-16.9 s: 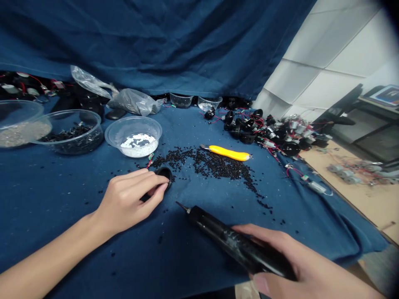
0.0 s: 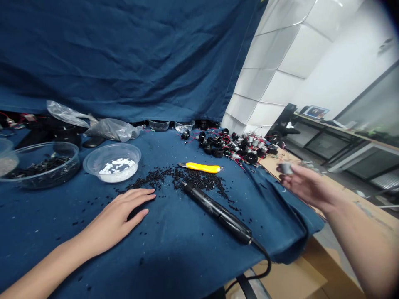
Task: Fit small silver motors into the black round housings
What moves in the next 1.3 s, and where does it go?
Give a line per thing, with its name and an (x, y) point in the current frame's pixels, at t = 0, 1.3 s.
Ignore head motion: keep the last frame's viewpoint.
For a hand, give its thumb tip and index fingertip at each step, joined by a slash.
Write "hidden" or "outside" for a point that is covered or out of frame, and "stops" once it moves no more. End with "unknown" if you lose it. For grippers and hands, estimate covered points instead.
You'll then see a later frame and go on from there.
small silver motor with red wires: (286, 169) (215, 227)
right hand: (289, 167)/(281, 169) (211, 239)/(207, 221)

